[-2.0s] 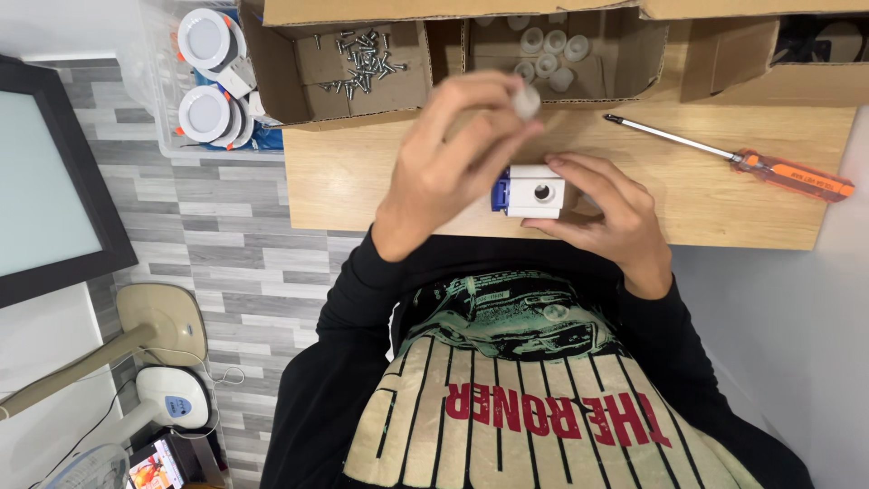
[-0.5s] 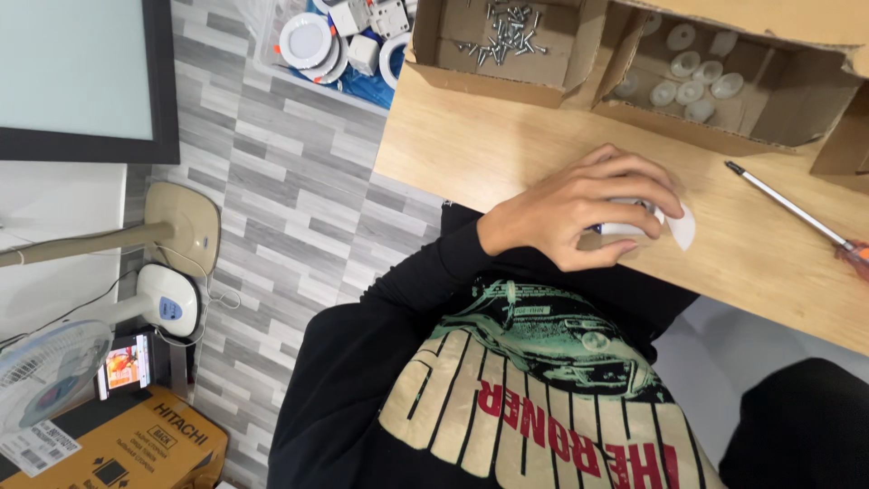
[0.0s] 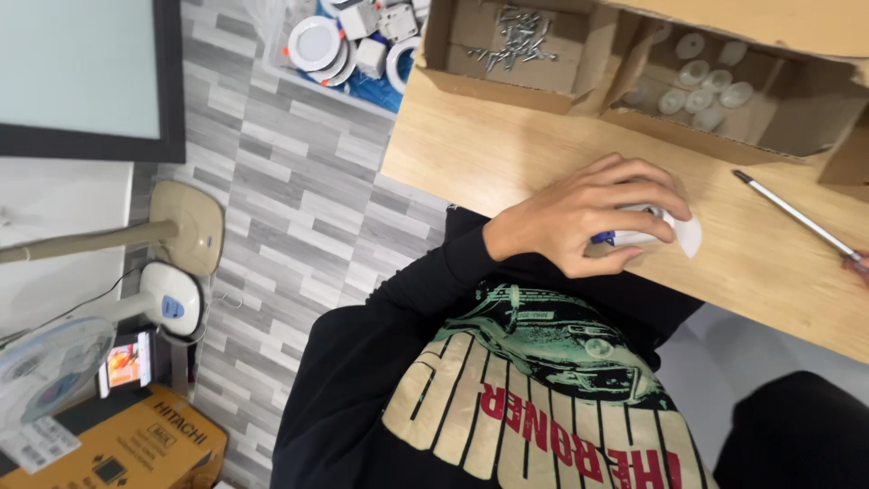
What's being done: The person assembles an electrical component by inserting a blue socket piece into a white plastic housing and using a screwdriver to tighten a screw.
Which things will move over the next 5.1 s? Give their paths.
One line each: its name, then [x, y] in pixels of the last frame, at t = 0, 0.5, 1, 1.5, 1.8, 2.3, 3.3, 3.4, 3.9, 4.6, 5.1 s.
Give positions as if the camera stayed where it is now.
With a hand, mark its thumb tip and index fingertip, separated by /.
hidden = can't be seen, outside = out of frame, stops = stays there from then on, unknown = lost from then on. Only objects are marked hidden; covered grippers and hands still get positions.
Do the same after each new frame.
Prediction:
white plastic housing with blue socket: [630, 228] [628, 216] [632, 192] [630, 193] [629, 196] [621, 200] [642, 179] [642, 176] [639, 171] [649, 190] [633, 189]
orange-handled screwdriver: [849, 253] [849, 253] [845, 257] [783, 318] [764, 307] [749, 307] [779, 264] [776, 262] [751, 268] [768, 286] [746, 280]
left hand: [647, 248]/[672, 238] [616, 257]/[666, 201] [641, 234]/[642, 170] [648, 233]/[636, 171] [636, 225]/[635, 175] [633, 242]/[627, 176] [653, 223]/[650, 151] [652, 219]/[652, 146] [637, 199]/[640, 140] [644, 221]/[653, 166] [627, 220]/[635, 163]

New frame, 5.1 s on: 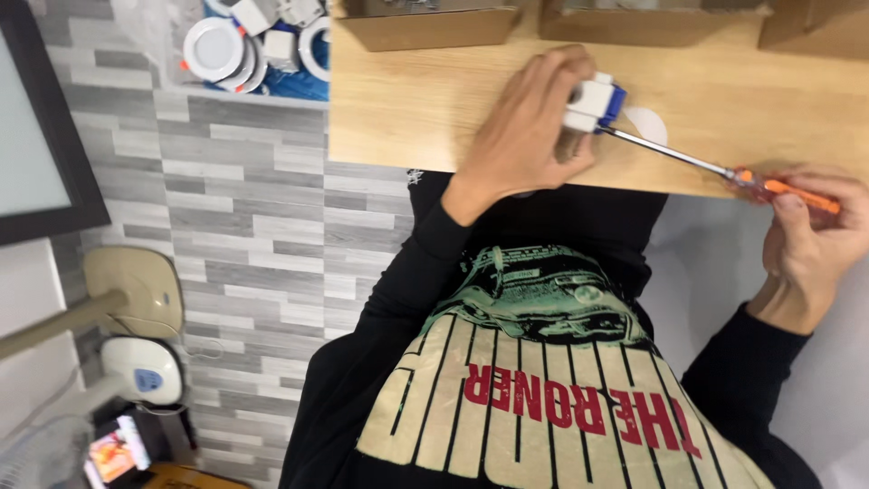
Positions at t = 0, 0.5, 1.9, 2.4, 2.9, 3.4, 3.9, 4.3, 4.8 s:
white plastic housing with blue socket: [592, 105] [603, 95] [610, 82] [611, 80] [610, 78] [613, 73] [619, 65] [619, 65] [596, 84]
orange-handled screwdriver: [729, 174] [724, 176] [740, 184] [746, 180] [737, 182] [744, 183] [755, 180] [776, 180] [785, 192]
small silver screw: hidden hidden [586, 141] [586, 141] [581, 141] [602, 127] hidden hidden hidden
left hand: [594, 141]/[588, 74] [596, 126]/[592, 74] [605, 120]/[593, 64] [608, 122]/[595, 63] [611, 118]/[592, 62] [620, 113]/[601, 52] [595, 103]/[602, 84] outside [625, 138]/[613, 38]
right hand: [785, 193]/[801, 183] [812, 172]/[783, 177] [836, 186]/[822, 171] [795, 205]/[831, 191] [797, 201]/[821, 190] [790, 207]/[820, 221] [807, 205]/[833, 216] [843, 214]/[852, 208] outside/[837, 189]

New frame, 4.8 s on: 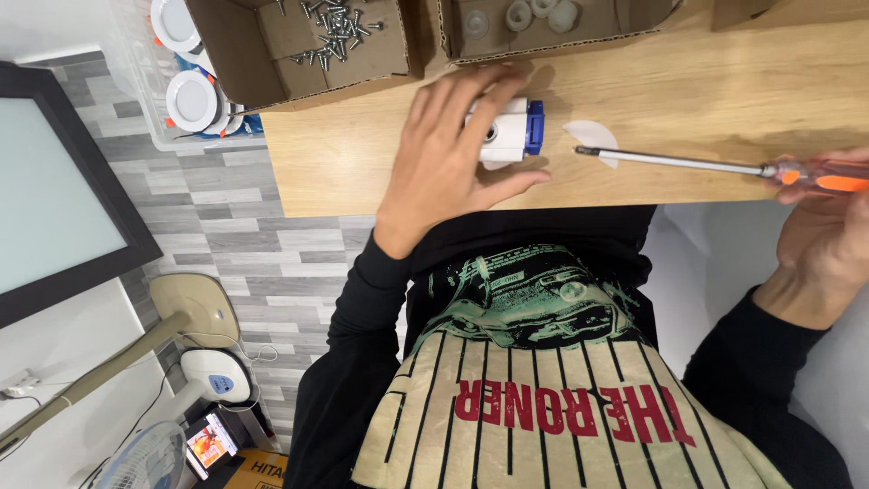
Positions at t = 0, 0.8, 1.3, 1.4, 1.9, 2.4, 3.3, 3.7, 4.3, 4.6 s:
white plastic housing with blue socket: [508, 130] [509, 146] stops
orange-handled screwdriver: [764, 171] [718, 178] [705, 179] [702, 179] [698, 184] [700, 186] [702, 182] [697, 190] stops
left hand: [554, 173]/[516, 80] [553, 176]/[527, 147] stops
right hand: outside/[825, 159] [839, 197]/[830, 170] [830, 180]/[802, 166] [804, 171]/[794, 163] [748, 202]/[789, 201] [774, 191]/[779, 177] [770, 189]/[790, 176] [798, 173]/[775, 158] [753, 210]/[778, 175] [775, 188]/[783, 173]

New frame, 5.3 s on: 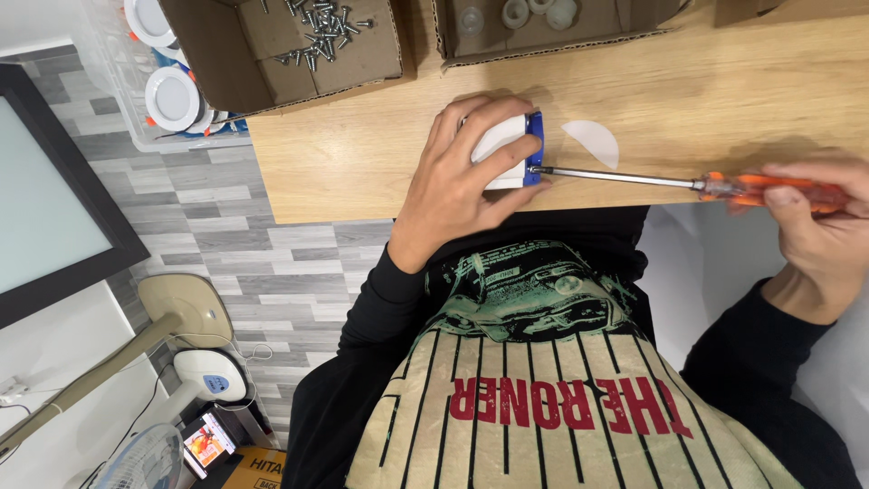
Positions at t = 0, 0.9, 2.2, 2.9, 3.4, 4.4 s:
orange-handled screwdriver: [698, 185] [702, 185] [707, 181] [712, 178] [727, 178] [761, 150]
left hand: [552, 178]/[535, 141] [528, 172]/[534, 147] [533, 172]/[537, 147] [537, 169]/[529, 150] [536, 174]/[529, 164] [544, 203]/[515, 113]
right hand: [772, 188]/[771, 167] [767, 196]/[787, 179] [760, 200]/[793, 198] [758, 199]/[794, 210] [779, 200]/[816, 210] outside

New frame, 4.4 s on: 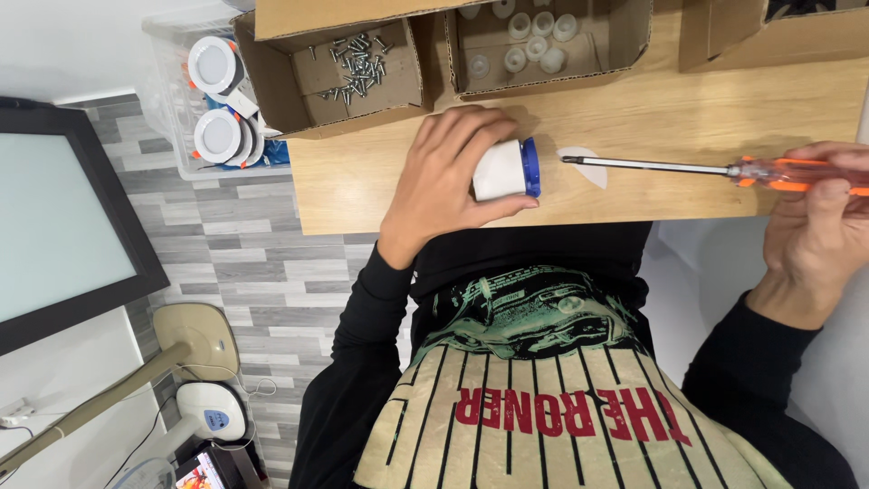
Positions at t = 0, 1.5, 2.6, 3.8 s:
orange-handled screwdriver: [732, 171] [688, 186] [674, 196] [683, 191]
left hand: [537, 206]/[511, 130] [535, 179]/[532, 161] [529, 178]/[543, 159] [530, 178]/[545, 157]
right hand: [839, 179]/[837, 157] [776, 192]/[789, 173] [758, 178]/[735, 165] [725, 210]/[760, 186]

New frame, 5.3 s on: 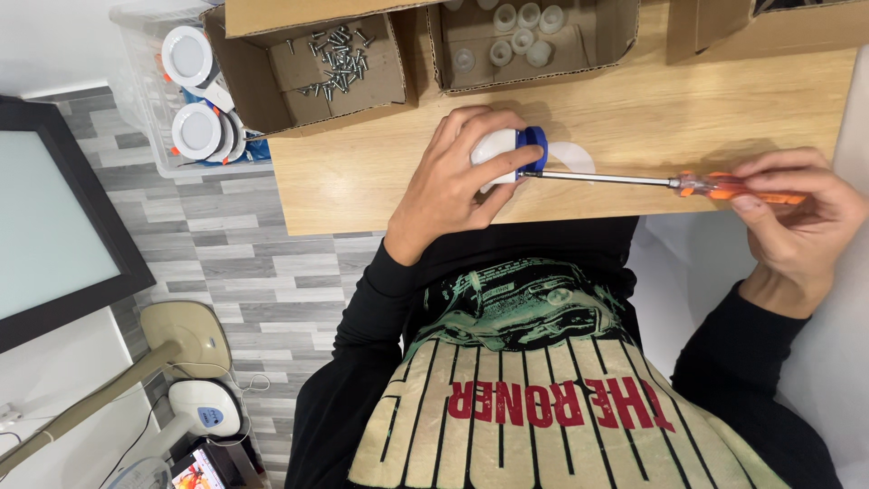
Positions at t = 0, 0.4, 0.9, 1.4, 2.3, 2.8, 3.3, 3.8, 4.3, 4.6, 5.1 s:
orange-handled screwdriver: [673, 182] [670, 184] [674, 177] [671, 179] [678, 181] [695, 183] [710, 172] [717, 168] [706, 166] [700, 172] [680, 177]
left hand: [518, 172]/[536, 152] [517, 172]/[537, 153] [518, 173]/[537, 153] [525, 174]/[537, 152] [520, 170]/[535, 154] [536, 170]/[531, 147] [487, 148]/[479, 145] [403, 103]/[384, 114] [536, 180]/[507, 120] [536, 186]/[518, 135] [532, 188]/[522, 160]
right hand: [733, 193]/[755, 181] [748, 163]/[729, 161] [718, 196]/[752, 175] [732, 187]/[750, 164] [734, 194]/[751, 176] [757, 204]/[776, 198] [780, 200]/[798, 188] [774, 201]/[803, 183] [793, 177]/[805, 164] [797, 174]/[802, 163] [775, 176]/[783, 164]

